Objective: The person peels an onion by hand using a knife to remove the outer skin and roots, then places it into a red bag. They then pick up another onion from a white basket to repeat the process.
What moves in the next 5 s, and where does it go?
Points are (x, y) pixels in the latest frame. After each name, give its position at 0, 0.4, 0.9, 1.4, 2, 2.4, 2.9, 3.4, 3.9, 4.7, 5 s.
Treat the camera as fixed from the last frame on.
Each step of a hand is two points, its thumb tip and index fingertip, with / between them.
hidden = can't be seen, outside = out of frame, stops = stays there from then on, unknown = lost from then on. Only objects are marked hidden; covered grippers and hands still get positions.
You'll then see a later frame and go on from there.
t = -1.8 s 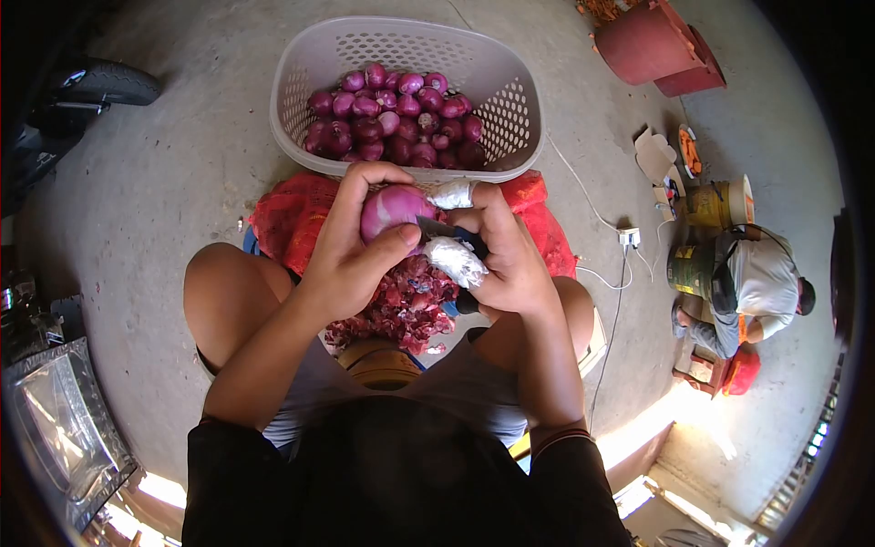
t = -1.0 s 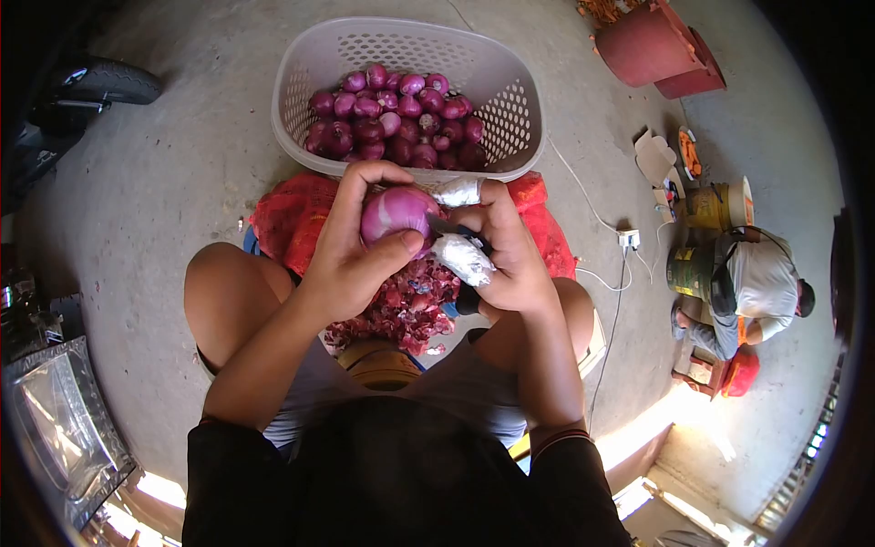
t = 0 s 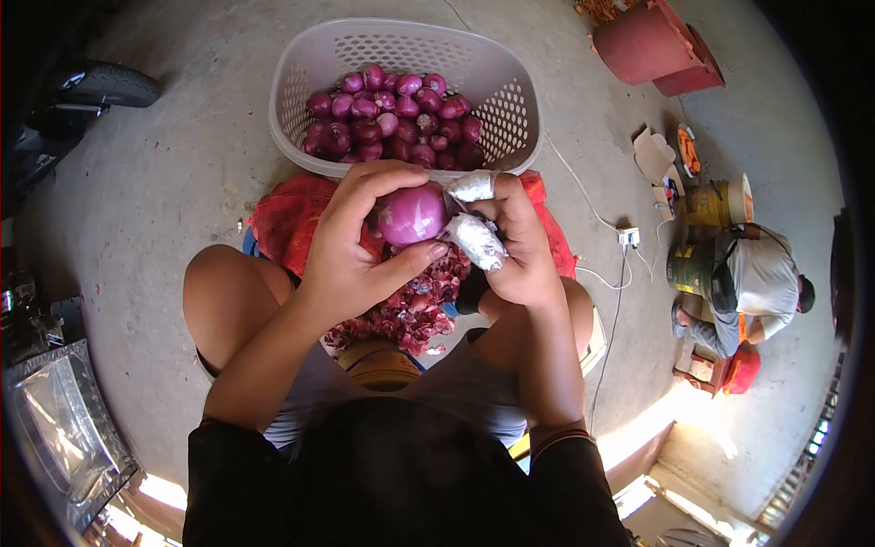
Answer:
large glossy purple onion: (412, 215) (418, 206) (418, 206) (409, 196) (410, 199) (409, 194) (423, 206) (415, 201) stops
small knife with blue-black handle: (468, 211) (486, 190) (475, 211) (483, 199) (473, 210) (485, 187) (484, 188) (478, 216) (475, 208) (479, 192) (485, 180)
left hand: (432, 248)/(421, 178) (437, 247)/(422, 168) (427, 242)/(425, 175) (426, 235)/(399, 161) (431, 243)/(399, 160) (424, 241)/(393, 161) (429, 245)/(413, 182) (420, 230)/(409, 187) (422, 235)/(413, 194) (420, 233)/(409, 189) (416, 229)/(401, 196)
right hand: (449, 235)/(464, 186) (470, 223)/(489, 170) (459, 235)/(473, 185) (462, 239)/(486, 179) (449, 232)/(469, 192) (466, 235)/(490, 170) (474, 216)/(489, 176) (447, 253)/(481, 178) (454, 230)/(476, 184) (465, 219)/(483, 180) (477, 213)/(500, 168)

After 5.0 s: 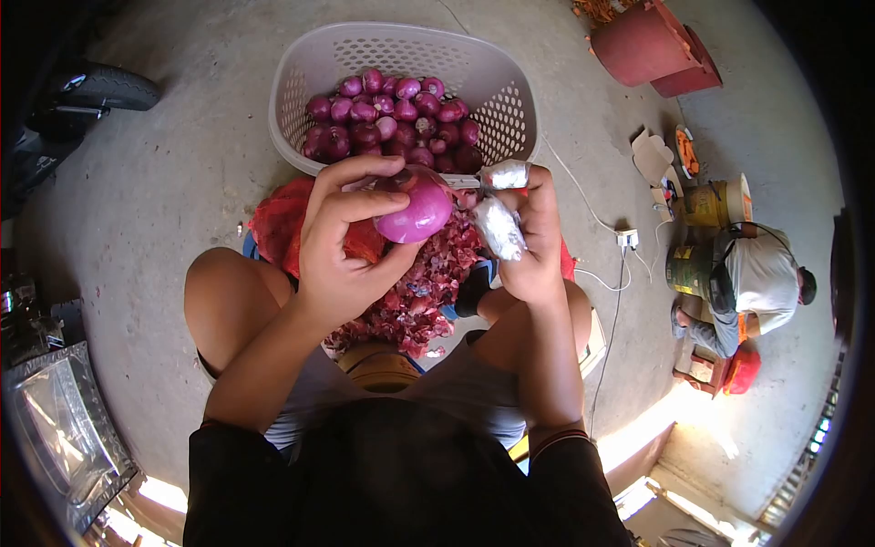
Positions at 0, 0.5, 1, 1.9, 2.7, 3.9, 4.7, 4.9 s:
large glossy purple onion: (413, 205) (413, 208) (423, 218) (398, 189) (405, 198) stops
small knife with blue-black handle: (481, 183) (468, 213) (487, 185) (472, 188) (456, 226) (457, 220) (484, 183) (466, 219)
left hand: (414, 232)/(398, 199) (411, 233)/(415, 205) (419, 245)/(417, 226) (390, 201)/(380, 160) (412, 215)/(389, 177) (415, 224)/(391, 178) (398, 214)/(382, 165) (398, 212)/(382, 168)
right hand: (474, 215)/(496, 171) (445, 240)/(473, 187) (478, 211)/(493, 176) (448, 240)/(486, 179) (442, 252)/(462, 198) (440, 246)/(461, 197) (476, 218)/(496, 171) (449, 248)/(472, 188)

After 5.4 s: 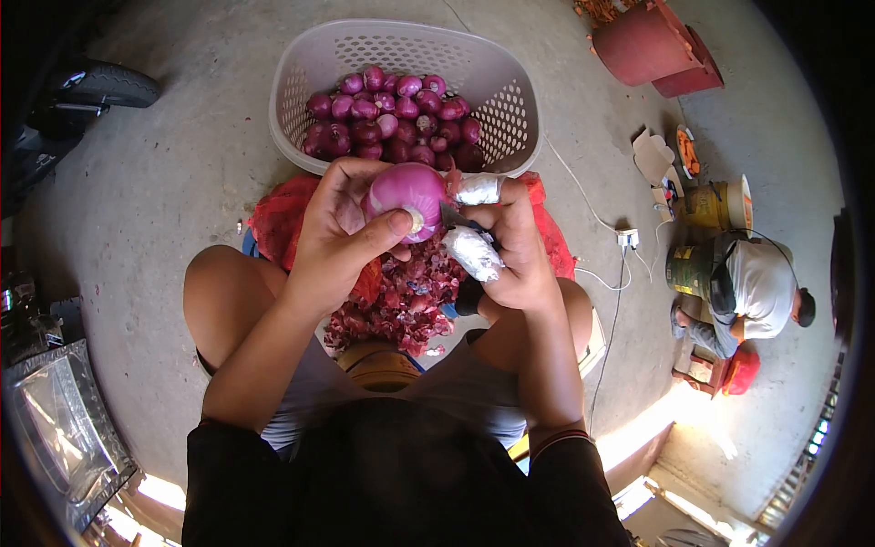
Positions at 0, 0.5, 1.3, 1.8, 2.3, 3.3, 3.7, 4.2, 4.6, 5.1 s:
large glossy purple onion: (406, 200) (410, 205) (407, 202) (414, 207) (416, 205) (416, 209) stops
small knife with blue-black handle: (462, 219) (469, 210) (462, 215) (477, 201) (464, 217) (468, 224) (469, 220) (486, 206) (468, 222) (490, 205)
left hand: (404, 214)/(390, 174) (401, 215)/(393, 178) (408, 218)/(392, 173) (413, 234)/(397, 173) (424, 248)/(394, 172) (426, 251)/(399, 181) (429, 254)/(401, 183) unknown
right hand: (445, 245)/(470, 191) (448, 233)/(474, 189) (442, 242)/(470, 196) (462, 224)/(482, 181) (447, 240)/(470, 182) (452, 246)/(477, 190) (454, 244)/(473, 193) (468, 241)/(486, 184) (453, 246)/(477, 194) (473, 248)/(488, 186)

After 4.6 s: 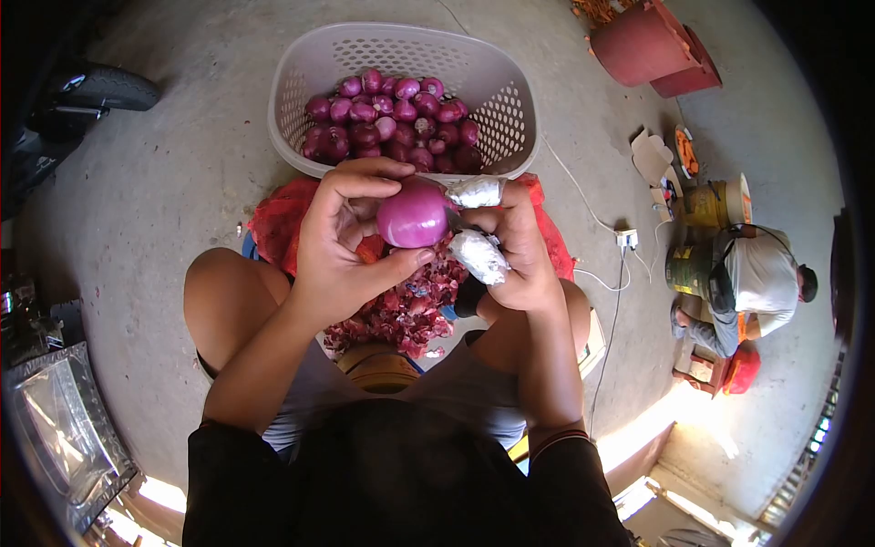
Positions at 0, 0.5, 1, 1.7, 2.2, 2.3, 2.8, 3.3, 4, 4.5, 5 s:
small knife with blue-black handle: (465, 223) (486, 206) (463, 225) (481, 202) (471, 215) (471, 217) (481, 206) (470, 215) (484, 201) (470, 209) (489, 198)
left hand: (424, 257)/(396, 187) (423, 259)/(392, 185) (420, 256)/(391, 184) (422, 260)/(392, 188) (427, 255)/(409, 205) (425, 253)/(411, 209) (425, 251)/(405, 207) (422, 245)/(418, 221) (418, 243)/(401, 214) (424, 237)/(423, 232) (422, 245)/(384, 171)
right hand: (450, 246)/(473, 195) (470, 248)/(484, 187) (449, 254)/(470, 200) (467, 233)/(485, 181) (461, 242)/(465, 188) (462, 243)/(468, 191) (474, 238)/(479, 185) (460, 239)/(467, 190) (473, 238)/(483, 182) (455, 236)/(464, 187) (482, 232)/(489, 186)

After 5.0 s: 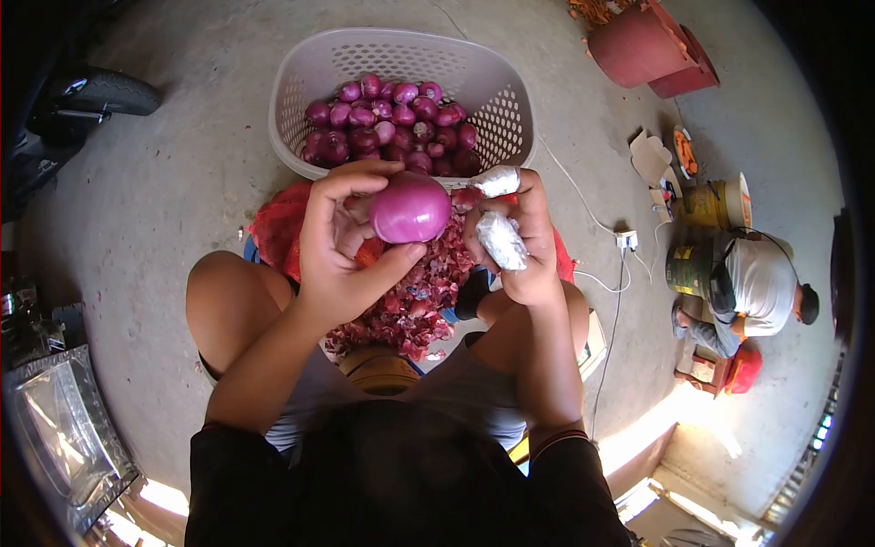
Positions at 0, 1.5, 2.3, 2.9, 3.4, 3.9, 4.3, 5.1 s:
large glossy purple onion: (410, 208) (347, 171) (409, 116) stops
small knife with blue-black handle: (484, 200) (455, 223) (453, 214) (446, 212) (482, 237) (464, 241) (464, 236) (437, 234)
left hand: (419, 246)/(381, 175) (323, 141)/(365, 167) (359, 197)/(364, 201) (320, 241)/(311, 231) (318, 242)/(316, 241) (297, 240)/(293, 243) (306, 247)/(297, 246) (374, 229)/(395, 211)
right hand: (478, 233)/(484, 189) (467, 249)/(460, 201) (467, 235)/(456, 196) (445, 229)/(447, 197) (489, 257)/(487, 230) (480, 259)/(476, 234) (485, 261)/(478, 233) (439, 251)/(443, 210)

